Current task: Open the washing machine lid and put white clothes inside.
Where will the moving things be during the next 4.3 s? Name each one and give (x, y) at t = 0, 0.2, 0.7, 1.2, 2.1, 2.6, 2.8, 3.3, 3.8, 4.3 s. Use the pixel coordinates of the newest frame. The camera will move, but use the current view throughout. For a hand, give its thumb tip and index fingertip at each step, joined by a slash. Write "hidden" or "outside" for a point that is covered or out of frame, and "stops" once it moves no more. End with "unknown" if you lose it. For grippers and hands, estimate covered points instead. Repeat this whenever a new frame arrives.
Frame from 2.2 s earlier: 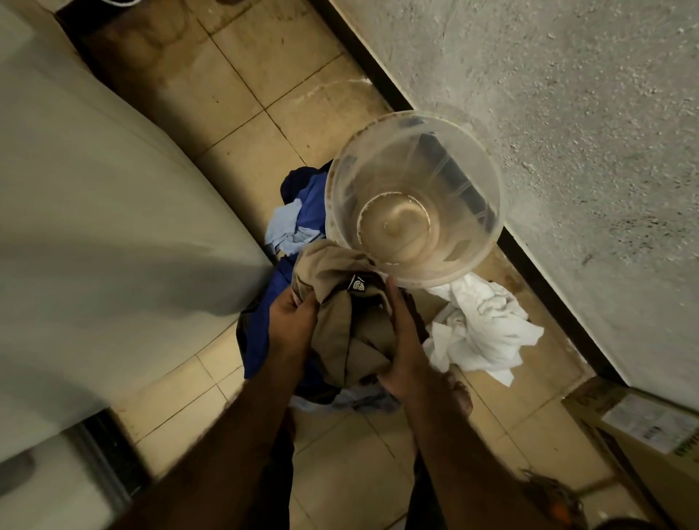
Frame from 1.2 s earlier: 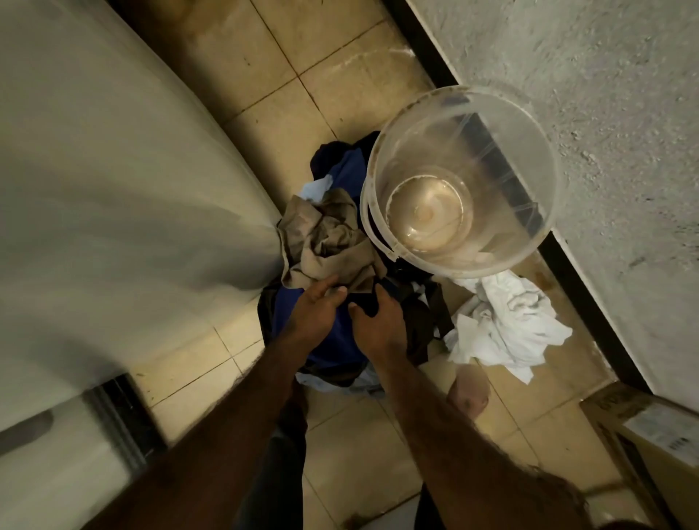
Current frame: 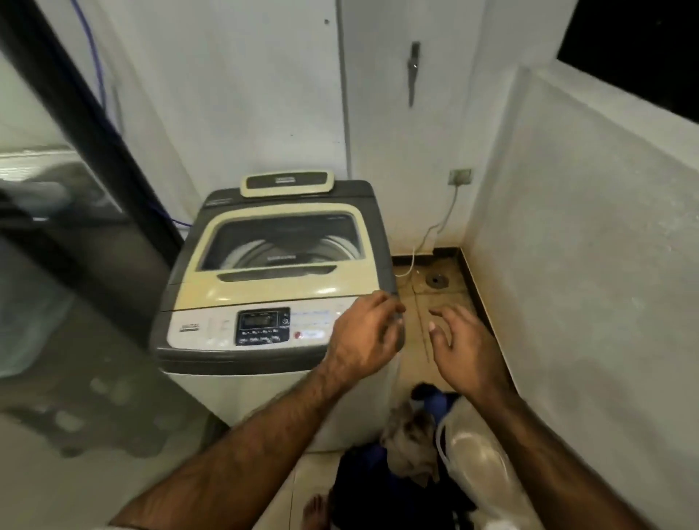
washing machine lid: (278, 251) (278, 251) (268, 246) (258, 220) (266, 145) (262, 140) (257, 138) (291, 153) stops
left hand: (395, 318)/(396, 309) (304, 292)/(304, 281) (251, 279)/(253, 264) (238, 244)/(236, 233) (242, 122)/(239, 113) (245, 110)/(240, 110) (242, 104)/(242, 105) (437, 251)/(439, 244) (531, 442)/(531, 436) outside
right hand: (429, 322)/(427, 307) (352, 306)/(351, 287) (298, 283)/(290, 265) (296, 248)/(293, 237) (293, 132)/(291, 112) (281, 104)/(285, 98) (311, 111)/(312, 109) (457, 251)/(456, 254) (576, 468)/(575, 469) outside

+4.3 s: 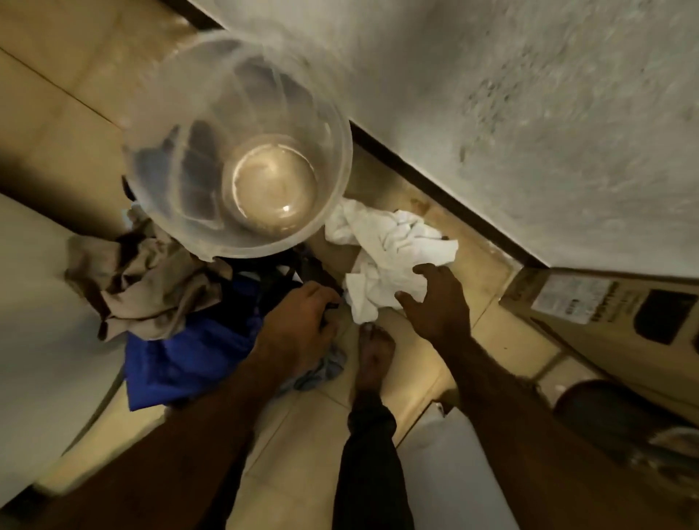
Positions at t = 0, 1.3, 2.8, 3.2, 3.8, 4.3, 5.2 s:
bundle of white clothes: (388, 254) (392, 276) (414, 256) hidden hidden hidden hidden
left hand: (337, 322)/(336, 303) (388, 288)/(373, 282) (405, 270)/(384, 212) unknown
right hand: (397, 296)/(415, 274) (400, 288)/(419, 273) (408, 299)/(440, 224) unknown

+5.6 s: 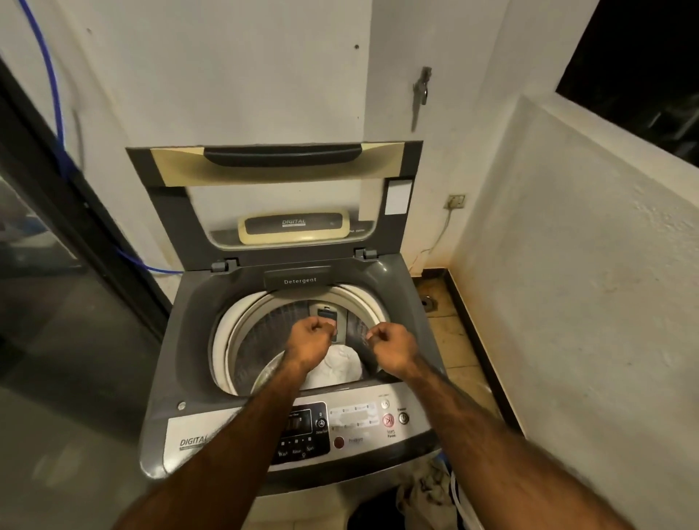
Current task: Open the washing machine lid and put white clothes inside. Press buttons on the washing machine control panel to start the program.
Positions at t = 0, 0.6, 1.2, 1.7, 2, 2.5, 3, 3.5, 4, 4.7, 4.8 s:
washing machine lid: (284, 205) (288, 198) (291, 221) (300, 309) stops
left hand: (330, 325)/(336, 328) (289, 181)/(281, 146) (297, 229)/(292, 220) (312, 344)/(309, 349) (312, 358)/(311, 364) (314, 352)/(310, 356) (315, 355)/(302, 357) (314, 354)/(301, 356) (315, 351)/(302, 352) stops
right hand: (370, 337)/(365, 340) (324, 199)/(320, 155) (319, 235)/(323, 219) (325, 345)/(333, 348) (326, 358)/(332, 361) (420, 415)/(425, 383) (406, 412)/(424, 386) (388, 416)/(421, 382) (351, 433)/(417, 383) (326, 436)/(410, 378) (324, 435)/(407, 377)

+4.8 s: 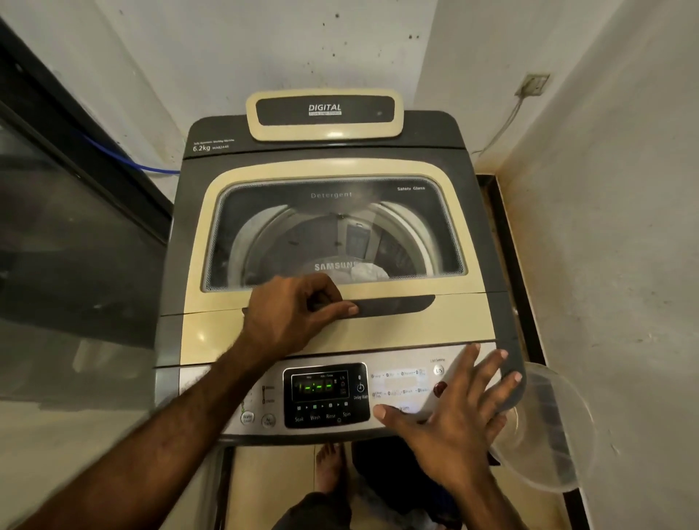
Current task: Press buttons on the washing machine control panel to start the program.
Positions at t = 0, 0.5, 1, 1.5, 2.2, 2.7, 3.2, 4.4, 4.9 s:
right hand: (365, 410)/(471, 343) (371, 400)/(469, 342) (369, 396)/(470, 340) (362, 399)/(473, 338) (364, 408)/(468, 341) (364, 374)/(421, 311) (368, 367)/(426, 307) (419, 391)/(447, 318) (442, 384)/(447, 318)

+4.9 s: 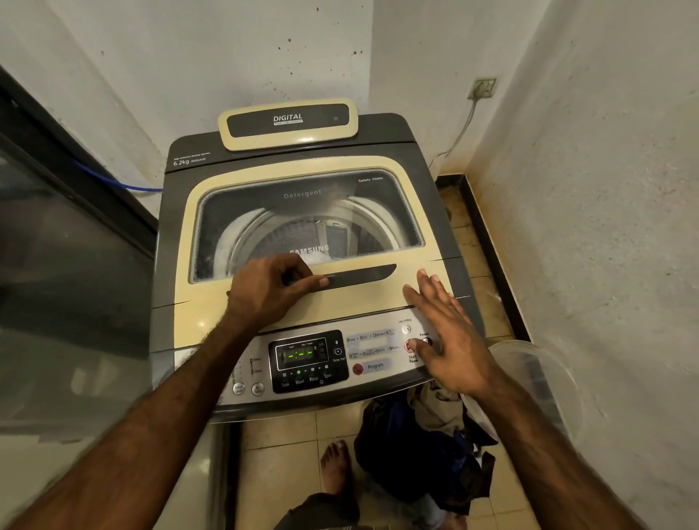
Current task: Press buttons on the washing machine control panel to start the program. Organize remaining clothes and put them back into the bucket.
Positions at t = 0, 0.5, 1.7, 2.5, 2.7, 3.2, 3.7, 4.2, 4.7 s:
khaki brown garment: (436, 408) (436, 408) (436, 408) (436, 408) (436, 408) (436, 408) (436, 408) (435, 415) (442, 453)
left hand: (324, 277)/(309, 278) (325, 279)/(309, 280) (331, 274)/(315, 283) (478, 383)/(472, 361) (525, 400)/(516, 378) (477, 440)/(474, 430) (452, 426)/(450, 394) (450, 427)/(451, 429) (477, 429)/(468, 417)
right hand: (412, 343)/(409, 283) (427, 339)/(414, 286) (431, 336)/(416, 288) (483, 375)/(461, 342) (512, 391)/(506, 370) (511, 466)/(510, 454) (469, 449)/(470, 441) (473, 434)/(477, 432) (489, 436)/(478, 432)

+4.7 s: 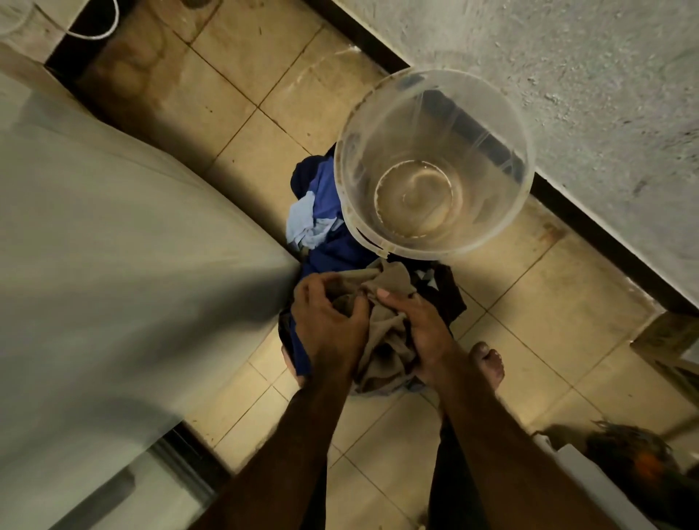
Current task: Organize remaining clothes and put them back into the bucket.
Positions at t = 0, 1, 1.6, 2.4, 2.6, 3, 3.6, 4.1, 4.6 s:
khaki brown garment: (374, 322) (415, 185) stops
dark blue garment: (328, 262) (328, 262) (328, 262) (354, 318) (347, 319) (334, 310) (344, 305) (335, 295) (385, 284)
left hand: (360, 291)/(343, 280) (375, 221)/(372, 224) (362, 335)/(328, 311) (345, 317)/(345, 311) (331, 309)/(336, 303) (372, 288)/(332, 270) (340, 276)/(358, 283) (331, 220)/(331, 238) (383, 247)/(367, 284)
right hand: (379, 291)/(368, 290) (465, 182)/(446, 204) (410, 296)/(404, 308) (381, 325)/(391, 318) (367, 340)/(398, 289) (371, 323)/(372, 328) (356, 286)/(384, 254) (355, 270)/(354, 260) (439, 221)/(422, 227)

